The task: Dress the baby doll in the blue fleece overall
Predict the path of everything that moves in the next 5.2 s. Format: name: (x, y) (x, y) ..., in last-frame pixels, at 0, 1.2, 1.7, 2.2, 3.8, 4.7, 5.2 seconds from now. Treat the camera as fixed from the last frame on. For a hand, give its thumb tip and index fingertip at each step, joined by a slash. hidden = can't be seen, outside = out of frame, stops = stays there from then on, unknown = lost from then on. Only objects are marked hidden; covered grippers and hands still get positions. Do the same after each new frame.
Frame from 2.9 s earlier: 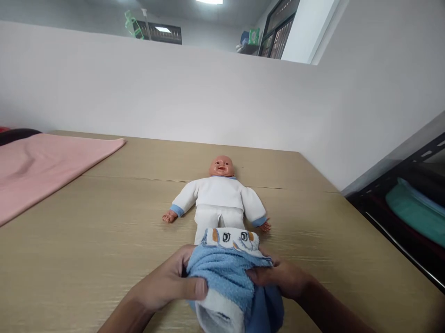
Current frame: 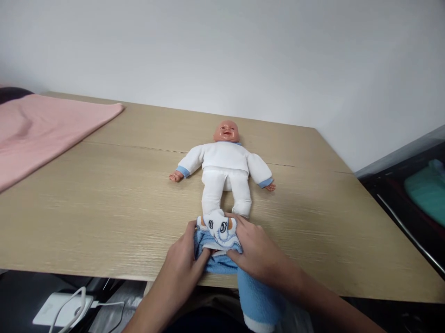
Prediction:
blue fleece overall: (233, 259) (230, 232) (232, 230) (236, 231) (246, 217) (244, 212) (246, 212)
left hand: (208, 241)/(205, 227) (202, 218)/(202, 218) (196, 218)/(196, 212) (242, 207)/(238, 197) (236, 216)/(237, 213) (240, 206)/(243, 209) (235, 212)/(242, 208)
right hand: (229, 246)/(217, 220) (223, 222)/(223, 220) (233, 230)/(233, 214) (262, 242)/(256, 212) (260, 202)/(246, 204) (260, 207)/(244, 204) (269, 199)/(253, 204)

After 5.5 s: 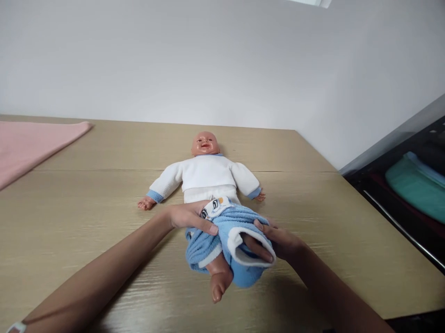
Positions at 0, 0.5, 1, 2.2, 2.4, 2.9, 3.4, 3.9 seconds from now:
blue fleece overall: (229, 236) (230, 244) (238, 252) (238, 264) (239, 265) (239, 259) (235, 250) (234, 237)
left hand: (218, 235)/(231, 228) (233, 247)/(241, 230) (248, 259)/(246, 237) (229, 261)/(232, 238) (226, 265)/(229, 238) (233, 253)/(235, 228) (235, 248)/(235, 227) (231, 248)/(230, 238)
right hand: (255, 218)/(265, 252) (250, 223)/(244, 216) (254, 235)/(249, 230) (253, 282)/(252, 266) (259, 277)/(255, 257) (248, 270)/(250, 251) (247, 264)/(257, 246) (260, 235)/(259, 227)

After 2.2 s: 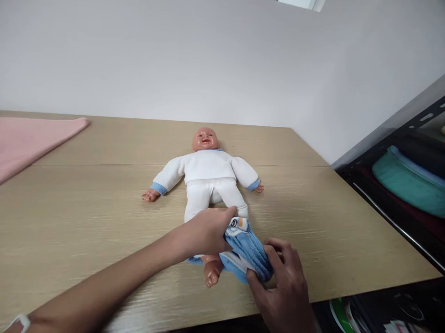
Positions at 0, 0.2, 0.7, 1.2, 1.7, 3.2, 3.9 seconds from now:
blue fleece overall: (240, 248) (241, 249) (240, 244) (237, 235) (236, 223) (221, 207) (218, 202)
left hand: (231, 246)/(233, 226) (229, 250)/(230, 226) (235, 237)/(236, 216) (237, 232)/(237, 214) (234, 232)/(232, 223) (195, 193)/(191, 192) (196, 176)/(193, 180)
right hand: (254, 262)/(253, 249) (259, 258)/(255, 241) (249, 253)/(250, 237) (249, 246)/(257, 231) (260, 220)/(259, 213) (231, 180)/(232, 181) (231, 173)/(233, 178)

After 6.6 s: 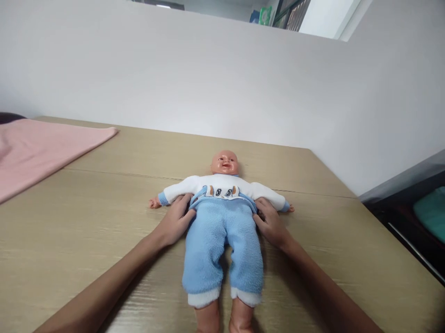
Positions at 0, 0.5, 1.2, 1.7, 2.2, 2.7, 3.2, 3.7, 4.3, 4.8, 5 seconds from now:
blue fleece overall: (224, 231) (227, 225) (226, 225) (226, 218) (226, 219) (223, 221) (220, 223) (221, 224) (217, 225) stops
baby doll in white top: (224, 206) (225, 203) (224, 202) (225, 196) (224, 198) (223, 200) (221, 202) stops
left hand: (196, 208)/(199, 206) (199, 201)/(204, 198) (196, 197)/(204, 197) (198, 203)/(198, 204) (199, 197)/(203, 194) (192, 190)/(203, 188) (189, 189)/(190, 194) (191, 185)/(189, 188) (188, 186)/(187, 188) (185, 193)/(186, 194) (187, 199)/(186, 196)
right hand: (253, 213)/(252, 214) (253, 200)/(246, 200) (256, 198)/(246, 202) (256, 198)/(249, 208) (257, 194)/(246, 200) (258, 196)/(254, 198) (253, 199)/(253, 200) (245, 185)/(249, 183) (184, 185)/(171, 184) (182, 176)/(174, 173) (200, 172)/(182, 167)

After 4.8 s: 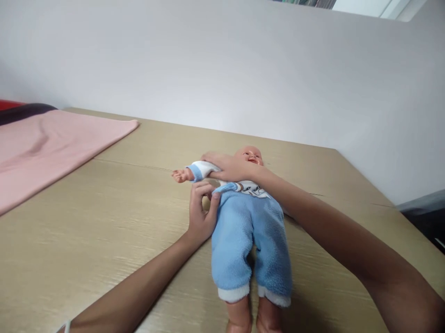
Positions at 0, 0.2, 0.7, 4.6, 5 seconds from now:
left hand: (216, 192)/(216, 193) (218, 198)/(217, 196) (208, 196)/(206, 194) unknown
right hand: (209, 173)/(200, 170) (228, 171)/(210, 164) (232, 173)/(221, 169) (244, 174)/(251, 174) (242, 175)/(250, 174)

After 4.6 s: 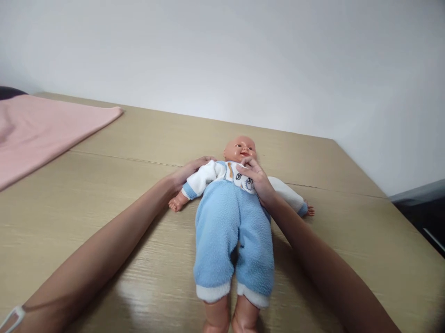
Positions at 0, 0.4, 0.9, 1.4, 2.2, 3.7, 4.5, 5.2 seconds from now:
right hand: (235, 167)/(244, 166) (233, 168)/(242, 167) (233, 169)/(241, 167) (232, 169)/(240, 167) (232, 168)/(240, 168) (237, 175)/(242, 170) (236, 177)/(241, 172) (254, 179)/(256, 175)

